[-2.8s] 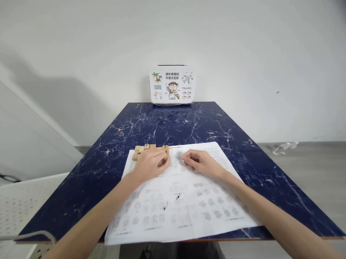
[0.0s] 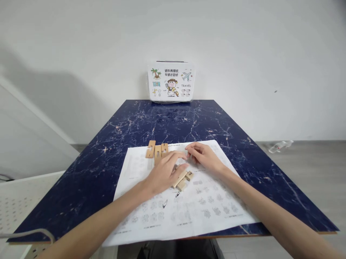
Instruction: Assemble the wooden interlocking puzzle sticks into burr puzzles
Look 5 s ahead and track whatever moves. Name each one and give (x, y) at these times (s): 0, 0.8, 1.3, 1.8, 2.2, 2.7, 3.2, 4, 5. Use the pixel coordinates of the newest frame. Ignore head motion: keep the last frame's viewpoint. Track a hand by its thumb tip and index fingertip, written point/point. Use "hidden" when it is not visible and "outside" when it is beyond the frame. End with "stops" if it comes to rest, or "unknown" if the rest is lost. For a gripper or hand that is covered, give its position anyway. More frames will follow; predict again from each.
bunch of pale notched wooden burr sticks: (183, 180) (180, 176) (175, 169) (169, 166) (173, 159) (175, 158) (176, 163) (168, 148) (169, 149)
pair of pale notched wooden burr sticks: hidden hidden hidden hidden hidden hidden hidden (173, 170) (182, 154)
left hand: (186, 165)/(188, 161) (175, 162)/(175, 162) (172, 184)/(174, 156) (170, 179)/(168, 159) (178, 172)/(170, 151) (181, 167)/(174, 152) (184, 171)/(178, 156) (176, 155)/(166, 144) (178, 158)/(167, 144)
right hand: (186, 148)/(187, 152) (186, 191)/(178, 168) (184, 168)/(182, 161) (189, 167)/(189, 164) (186, 161)/(183, 153) (181, 161)/(182, 157) (181, 156)/(187, 161) (176, 174)/(172, 167) (185, 160)/(179, 162)

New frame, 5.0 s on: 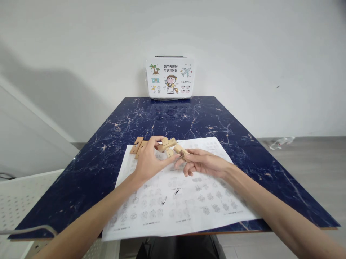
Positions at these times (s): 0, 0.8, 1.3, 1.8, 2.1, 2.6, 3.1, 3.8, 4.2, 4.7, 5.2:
bunch of pale notched wooden burr sticks: (168, 146) (169, 147) (168, 147) (169, 147) (169, 147) (170, 148) (175, 153) (177, 158) (178, 155) (174, 158) (179, 155)
pair of pale notched wooden burr sticks: (181, 151) (184, 149) (187, 150) (188, 148) (187, 153) (184, 153) hidden hidden hidden hidden hidden
left hand: (177, 155)/(165, 142) (177, 156)/(166, 142) (178, 155)/(166, 142) (178, 156)/(166, 143) (178, 156)/(166, 142) (178, 157)/(168, 143) (183, 162)/(174, 147) (183, 166)/(180, 149) (184, 164)/(184, 145) (172, 149)/(178, 145) (186, 166)/(181, 144)
right hand: (184, 157)/(178, 159) (185, 148)/(182, 155) (186, 148)/(181, 145) (189, 142)/(183, 136) (188, 145)/(181, 143) (185, 149)/(175, 143) (181, 151)/(174, 146) (180, 155)/(174, 150) (183, 150)/(173, 150) (177, 158)/(172, 151) (186, 146)/(174, 151)

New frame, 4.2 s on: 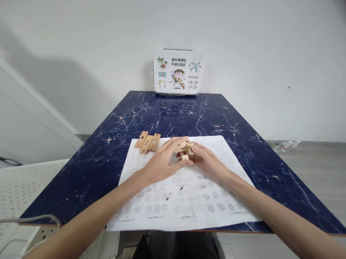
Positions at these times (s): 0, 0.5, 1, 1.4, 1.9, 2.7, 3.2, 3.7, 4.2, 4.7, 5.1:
bunch of pale notched wooden burr sticks: (185, 150) (181, 153) (186, 151) (188, 153) (187, 153) (186, 153) (207, 133) (220, 135) (226, 136) stops
flat wooden slat with side notch: (142, 140) (142, 140) (142, 140) (142, 140) (142, 140) (142, 140) (142, 140) (142, 140) (155, 140) (171, 140) (173, 141)
flat wooden slat with closed slot: (146, 145) (146, 145) (146, 145) (146, 145) (146, 145) (146, 145) (146, 145) (146, 145) (159, 147) (172, 149) (172, 153)
flat wooden slat with side notch: (155, 142) (155, 142) (155, 142) (155, 142) (155, 142) (155, 142) (155, 142) (155, 142) (156, 138) (179, 153) (180, 158)
left hand: (191, 160)/(191, 140) (180, 144)/(185, 140) (192, 162)/(188, 139) (190, 164)/(191, 141) (194, 166)/(192, 141) (189, 165)/(189, 138) (183, 161)/(184, 159) (177, 150)/(175, 154) (163, 138)/(144, 124) (175, 147)/(171, 131) (171, 144)/(164, 148)
right hand: (191, 145)/(180, 145) (185, 153)/(179, 146) (194, 141)/(181, 146) (192, 146)/(183, 146) (191, 148)/(182, 145) (192, 147)/(202, 165) (212, 130)/(218, 144) (228, 125)/(239, 143) (199, 151)/(213, 162) (199, 151)/(211, 160) (187, 165)/(182, 151)

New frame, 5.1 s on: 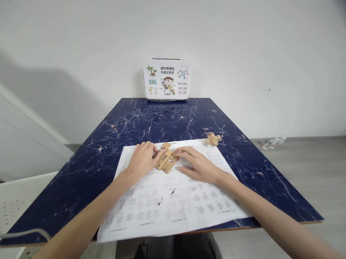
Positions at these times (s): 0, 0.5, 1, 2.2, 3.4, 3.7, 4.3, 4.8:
flat wooden slat with side notch: (164, 147) (167, 149) (166, 148) (164, 150) (164, 150) (164, 150) (164, 150) (176, 161)
flat wooden slat with closed slot: (164, 159) (166, 160) (168, 162) (182, 142) (178, 143) (173, 148) (158, 136) (173, 149)
flat wooden slat with side notch: (171, 163) (176, 166) (173, 169) (179, 161) (179, 145) (180, 145) (161, 132) (179, 145)
left hand: (163, 151)/(156, 154) (165, 149)/(161, 157) (163, 149)/(160, 156) (175, 165)/(173, 169) (172, 149)/(179, 162) (175, 151)/(175, 167) (158, 139)/(163, 141) (173, 151)/(177, 155)
right hand: (179, 170)/(173, 156) (179, 170)/(176, 159) (177, 163)/(170, 158) (189, 143)/(188, 149) (187, 157)/(180, 140) (184, 161)/(177, 147) (184, 159)/(178, 149) (178, 161)/(175, 154)

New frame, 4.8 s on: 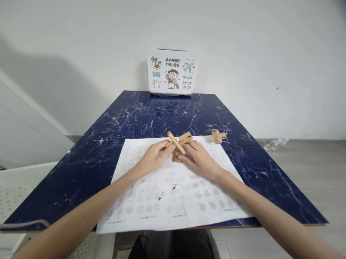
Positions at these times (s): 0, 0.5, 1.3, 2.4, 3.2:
flat wooden slat with side notch: (179, 156) (187, 144) (182, 153) (184, 155) (231, 150)
flat wooden slat with closed slot: (176, 143) (175, 142) (189, 151) (191, 153) (224, 146)
flat wooden slat with side notch: (182, 140) (181, 139) (176, 153) (178, 154) (225, 149)
left hand: (175, 146)/(180, 150) (173, 145)/(173, 153) (171, 155)/(175, 157) (174, 157)/(171, 163) (175, 158)/(175, 159)
right hand: (180, 156)/(177, 149) (185, 148)/(188, 137) (184, 170)/(184, 137) (187, 171)/(184, 142) (231, 154)/(233, 145)

